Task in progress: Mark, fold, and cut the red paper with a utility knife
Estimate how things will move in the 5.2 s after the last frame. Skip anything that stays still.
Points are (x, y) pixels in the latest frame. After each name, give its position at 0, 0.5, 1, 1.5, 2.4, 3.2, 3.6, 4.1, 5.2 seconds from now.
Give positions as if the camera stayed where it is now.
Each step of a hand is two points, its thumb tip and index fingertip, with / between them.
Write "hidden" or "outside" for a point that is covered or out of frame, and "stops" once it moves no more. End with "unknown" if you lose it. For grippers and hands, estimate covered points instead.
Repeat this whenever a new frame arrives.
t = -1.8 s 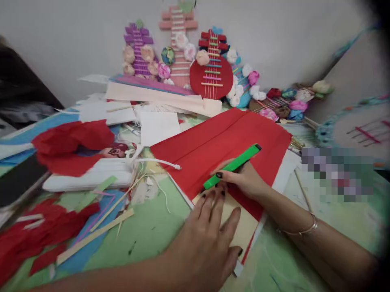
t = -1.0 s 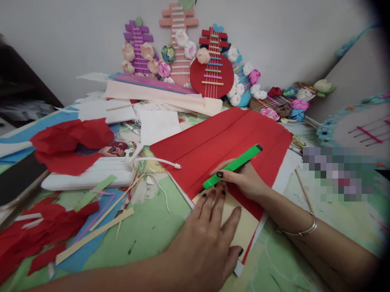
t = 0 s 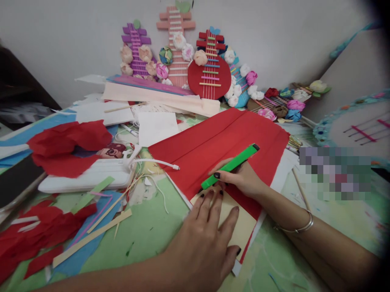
green utility knife: (230, 166) (231, 165) (232, 164) (232, 163) (232, 164) (234, 162) (236, 161) stops
right hand: (216, 176)/(215, 179) (216, 172)/(219, 179) (217, 172)/(219, 177) (218, 170)/(221, 176) (217, 172)/(219, 176) (219, 169)/(221, 174) (220, 168)/(223, 173) (221, 167)/(222, 172) (225, 168)/(228, 167)

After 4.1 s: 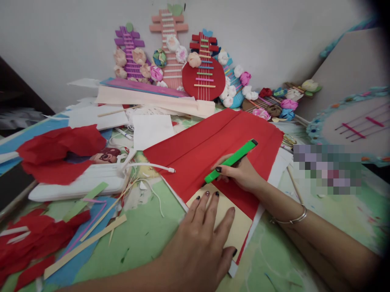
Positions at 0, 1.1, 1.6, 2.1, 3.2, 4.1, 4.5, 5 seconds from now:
green utility knife: (231, 161) (233, 160) (234, 159) (235, 159) (237, 156) (239, 154) (242, 153) (255, 148)
pale yellow card: (225, 223) (222, 219) (221, 217) (222, 216) (222, 215) (223, 214) (225, 216) (228, 220)
left hand: (235, 248)/(233, 208) (238, 249)/(235, 208) (237, 249)/(235, 208) (237, 250)/(234, 208) (238, 249)/(236, 208) (236, 249)/(236, 208) (229, 248)/(236, 210) (241, 261)/(232, 209)
right hand: (215, 168)/(217, 173) (219, 169)/(222, 168) (219, 168)/(223, 167) (221, 167)/(225, 166) (222, 164)/(227, 164) (224, 161)/(229, 162) (228, 158)/(234, 162) (243, 147)/(239, 147)

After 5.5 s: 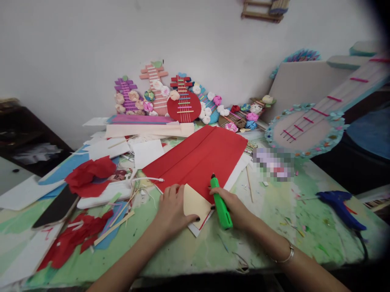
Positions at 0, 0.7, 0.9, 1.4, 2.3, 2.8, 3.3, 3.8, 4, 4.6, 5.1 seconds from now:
green utility knife: (221, 203) (212, 218) (204, 219) (195, 209) (249, 201) (256, 201) (262, 202) stops
pale yellow card: (195, 206) (192, 205) (190, 204) (184, 210) (238, 193) (246, 192) (250, 194) stops
left hand: (196, 215)/(186, 187) (185, 186)/(172, 177) (180, 179)/(169, 171) (179, 178)/(170, 170) (179, 187)/(178, 180) (202, 220)/(201, 212) (200, 211)/(206, 211) (202, 211)/(207, 211) (203, 208)/(207, 209) (204, 208)/(207, 209) (201, 199)/(201, 199)
right hand: (216, 207)/(209, 197) (205, 222)/(201, 209) (195, 223)/(195, 208) (199, 213)/(190, 198) (247, 202)/(245, 191) (251, 195)/(240, 183) (232, 168)/(234, 156) (221, 176)/(225, 165) (213, 189)/(210, 189) stops

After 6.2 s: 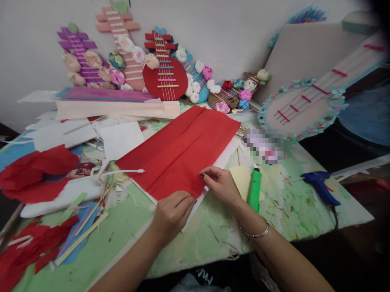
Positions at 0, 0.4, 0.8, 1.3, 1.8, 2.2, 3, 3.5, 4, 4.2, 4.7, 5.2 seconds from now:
left hand: (193, 201)/(197, 201) (192, 201)/(197, 201) (191, 200)/(196, 200) (188, 200)/(193, 198) (177, 199)/(170, 182) (155, 201)/(140, 193) (151, 192)/(141, 186) (153, 190)/(142, 186) (157, 197)/(141, 167) (156, 193)/(142, 165) (161, 185)/(148, 165) (153, 194)/(149, 167)

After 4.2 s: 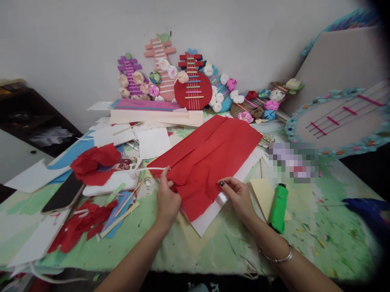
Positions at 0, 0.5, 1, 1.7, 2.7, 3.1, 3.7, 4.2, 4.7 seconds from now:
large red paper sheet: (205, 162) (206, 161) (205, 159) (206, 155) (204, 155) stops
left hand: (178, 193)/(169, 166) (184, 186)/(174, 167) (175, 193)/(174, 168) (172, 184)/(170, 163) (216, 236)/(210, 197) (214, 236)/(211, 196) (211, 238)/(210, 196) (206, 223)/(202, 186) (204, 219)/(199, 182)
right hand: (221, 183)/(219, 185) (221, 183)/(220, 185) (222, 184)/(220, 184) (225, 188)/(218, 185) (205, 176)/(207, 161) (205, 178)/(207, 162) (205, 178)/(207, 162) (202, 167)/(207, 153) (201, 167)/(206, 154)

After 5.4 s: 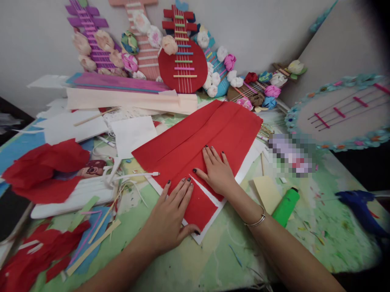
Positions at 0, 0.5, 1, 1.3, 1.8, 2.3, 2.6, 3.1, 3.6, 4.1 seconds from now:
green utility knife: (285, 208) (285, 208) (285, 208) (285, 208) (285, 208) (285, 208) (281, 211) (297, 209) (274, 215) (257, 203)
left hand: (197, 223)/(195, 187) (175, 201)/(188, 186) (168, 212)/(178, 184) (167, 212)/(177, 183) (167, 210)/(177, 182) (170, 211)/(175, 186) (209, 247)/(204, 214) (212, 228)/(217, 225) (162, 154)/(163, 155) (153, 152)/(154, 154)
right hand: (195, 169)/(203, 149) (197, 199)/(189, 180) (194, 236)/(184, 207) (193, 235)/(183, 208) (181, 227)/(173, 200) (212, 215)/(202, 195) (275, 196)/(277, 186) (300, 204)/(306, 187) (287, 226)/(269, 194) (258, 179)/(251, 199)

